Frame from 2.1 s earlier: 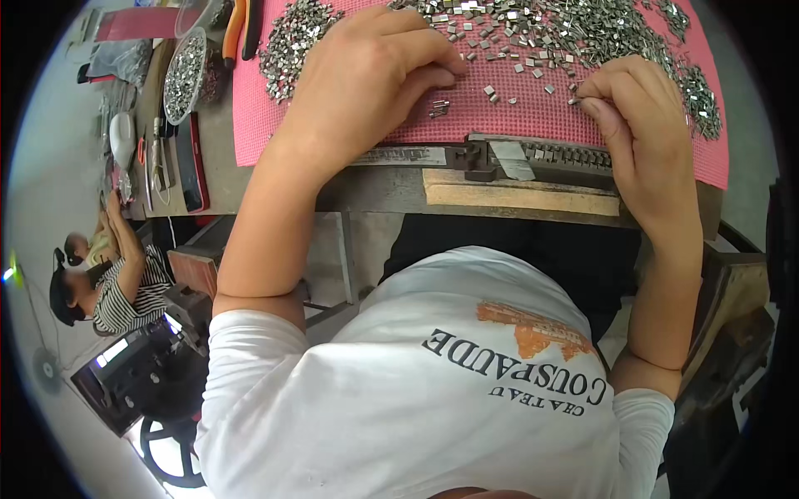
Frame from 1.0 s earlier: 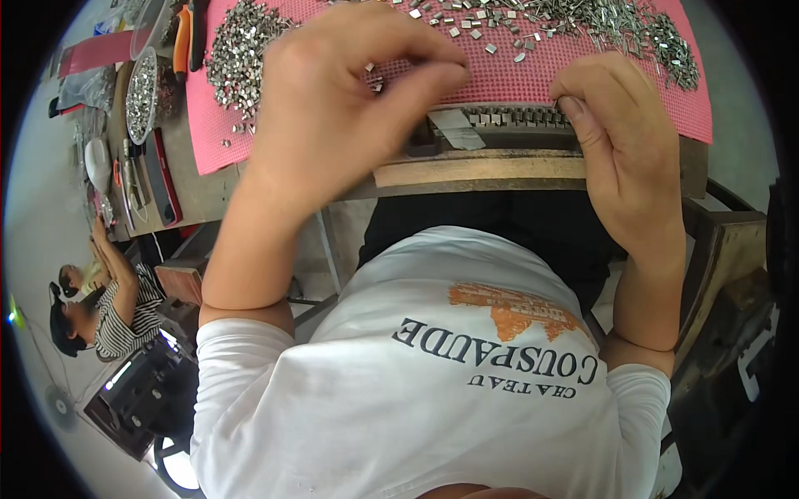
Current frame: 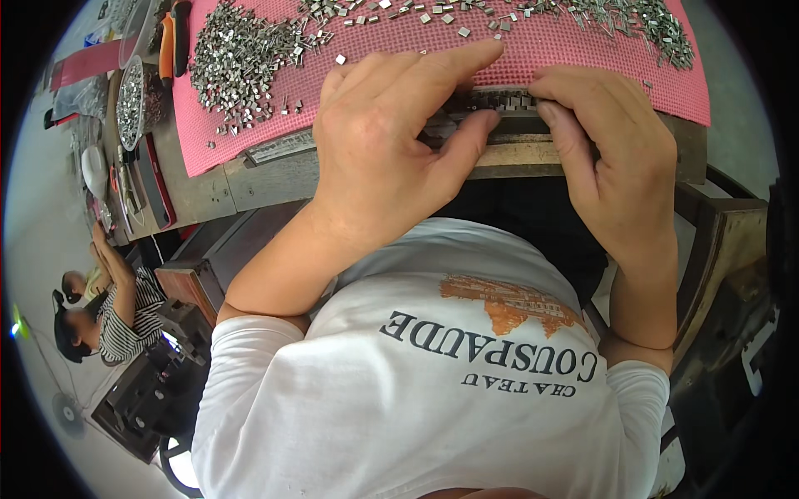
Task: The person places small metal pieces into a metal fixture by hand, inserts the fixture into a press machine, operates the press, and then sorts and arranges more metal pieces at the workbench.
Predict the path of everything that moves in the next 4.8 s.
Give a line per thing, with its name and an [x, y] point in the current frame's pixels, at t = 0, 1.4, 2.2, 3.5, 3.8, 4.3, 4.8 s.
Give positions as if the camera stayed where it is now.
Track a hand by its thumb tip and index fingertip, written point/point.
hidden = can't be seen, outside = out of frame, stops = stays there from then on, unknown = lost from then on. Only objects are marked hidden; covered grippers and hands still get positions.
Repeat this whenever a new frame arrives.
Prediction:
left hand: [465, 113]/[489, 53] [455, 106]/[490, 55] [423, 35]/[419, 9] [422, 28]/[413, 22] [406, 32]/[400, 14] [428, 33]/[425, 21] [504, 106]/[524, 98]
right hand: [556, 105]/[547, 89] [533, 104]/[528, 85] [491, 29]/[482, 13] [575, 98]/[582, 87] [556, 110]/[564, 99] [559, 120]/[554, 101] [593, 112]/[590, 86]

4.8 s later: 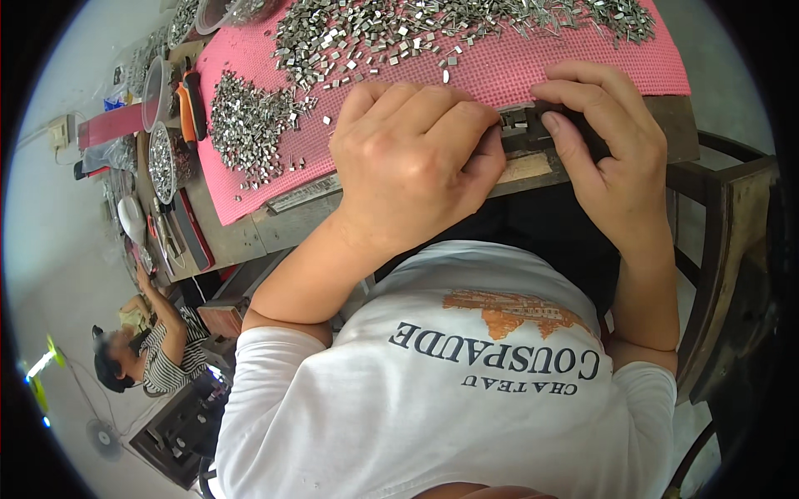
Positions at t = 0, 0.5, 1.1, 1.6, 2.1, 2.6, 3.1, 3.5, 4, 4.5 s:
slotted metal fixture top bar: [318, 190] [318, 190] [339, 177] [412, 275] [486, 133] [506, 153] [473, 149] stops
toothed metal fixture base: [514, 122] [514, 122] [467, 135] [481, 133] [511, 141] [513, 164] [477, 162] stops
left hand: [473, 128]/[485, 117] [475, 143]/[478, 107] [310, 200]/[284, 173] [416, 223]/[414, 228] [478, 147]/[477, 74] [483, 159]/[504, 112] [464, 54]/[463, 36] [466, 46]/[452, 33] [443, 103]/[439, 91] [448, 95]/[444, 86]
right hand: [559, 112]/[547, 88] [543, 119]/[532, 96] [533, 124]/[530, 98] [548, 127]/[550, 94] [547, 142]/[585, 84] [559, 163]/[561, 147] [601, 72]/[604, 60] [611, 71]/[620, 71] [634, 74]/[623, 63] [569, 109]/[557, 91]

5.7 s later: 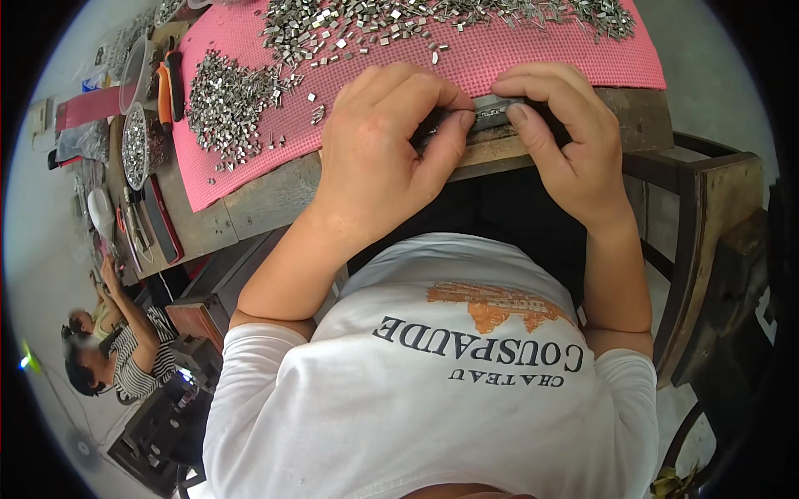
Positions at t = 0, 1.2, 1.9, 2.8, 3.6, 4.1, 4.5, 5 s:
left hand: [448, 115]/[450, 107] [457, 32]/[440, 18] [456, 69]/[449, 55] [455, 120]/[450, 112] [459, 123]/[461, 119] [459, 121]/[461, 116] [460, 118]/[462, 98] [273, 143]/[266, 130]
right hand: [513, 109]/[510, 94] [492, 20]/[497, 15] [529, 85]/[523, 68] [510, 113]/[501, 99] [533, 110]/[511, 74] [536, 108]/[513, 75] [535, 106]/[511, 74] [504, 89]/[486, 61]

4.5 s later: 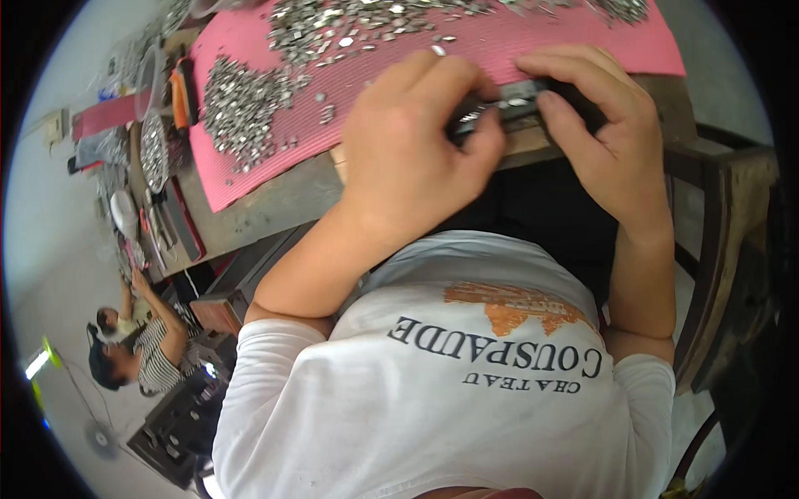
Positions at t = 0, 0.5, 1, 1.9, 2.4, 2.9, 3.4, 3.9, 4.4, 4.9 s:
left hand: [476, 111]/[477, 91] [290, 141]/[282, 129] [306, 123]/[303, 111] [334, 133]/[322, 130] [319, 131]/[312, 127] [398, 135]/[394, 124] [410, 135]/[403, 128] [325, 116]/[314, 93] [299, 91]/[300, 80] [307, 83]/[306, 73]
right hand: [554, 97]/[527, 63] [519, 80]/[498, 51] [355, 91]/[358, 82] [458, 108]/[450, 99] [454, 114]/[444, 106] [455, 125]/[428, 106] [470, 108]/[434, 65] [456, 110]/[429, 78] [348, 96]/[340, 91] [376, 69]/[361, 64]

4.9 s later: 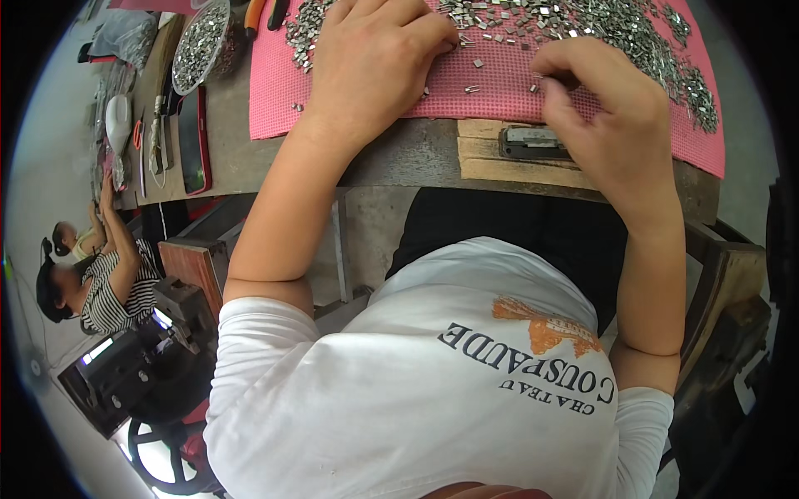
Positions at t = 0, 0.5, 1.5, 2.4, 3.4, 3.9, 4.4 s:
left hand: [443, 44]/[449, 35] [441, 105]/[428, 93] [550, 147]/[551, 141] [454, 56]/[457, 41] [441, 66]/[462, 57] [463, 92]/[480, 87] [470, 89]/[467, 81]
right hand: [552, 76]/[547, 65] [608, 149]/[605, 141] [608, 157]/[596, 123] [590, 139]/[579, 112] [607, 137]/[604, 129] [610, 158]/[610, 152] [603, 156]/[605, 150]

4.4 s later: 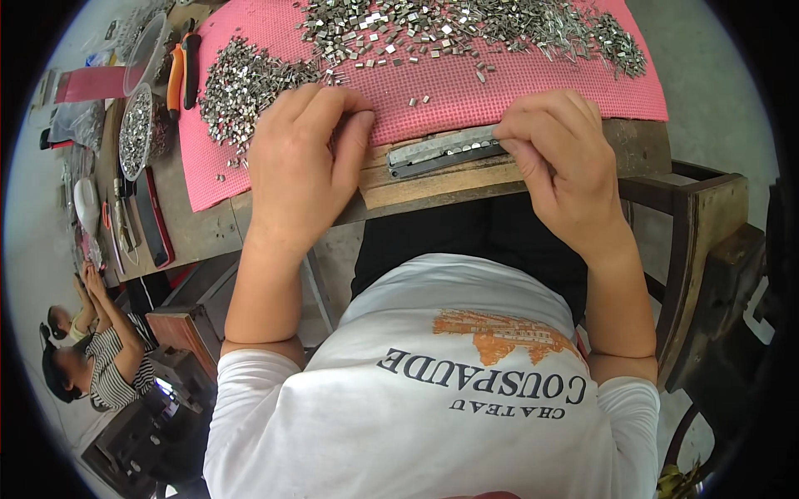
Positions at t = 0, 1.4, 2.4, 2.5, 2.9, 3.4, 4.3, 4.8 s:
left hand: [361, 118]/[357, 111] [322, 81]/[323, 62] [370, 122]/[374, 114] [369, 124]/[377, 112] [400, 117]/[397, 112] [474, 138]/[478, 130] [482, 139]/[494, 131] [480, 161]/[500, 134]
right hand: [513, 140]/[510, 134] [566, 109]/[556, 82] [597, 73]/[599, 73] [597, 70]/[599, 70] [581, 90]/[585, 84] [535, 136]/[546, 127] [527, 147]/[532, 129] [566, 125]/[570, 100]

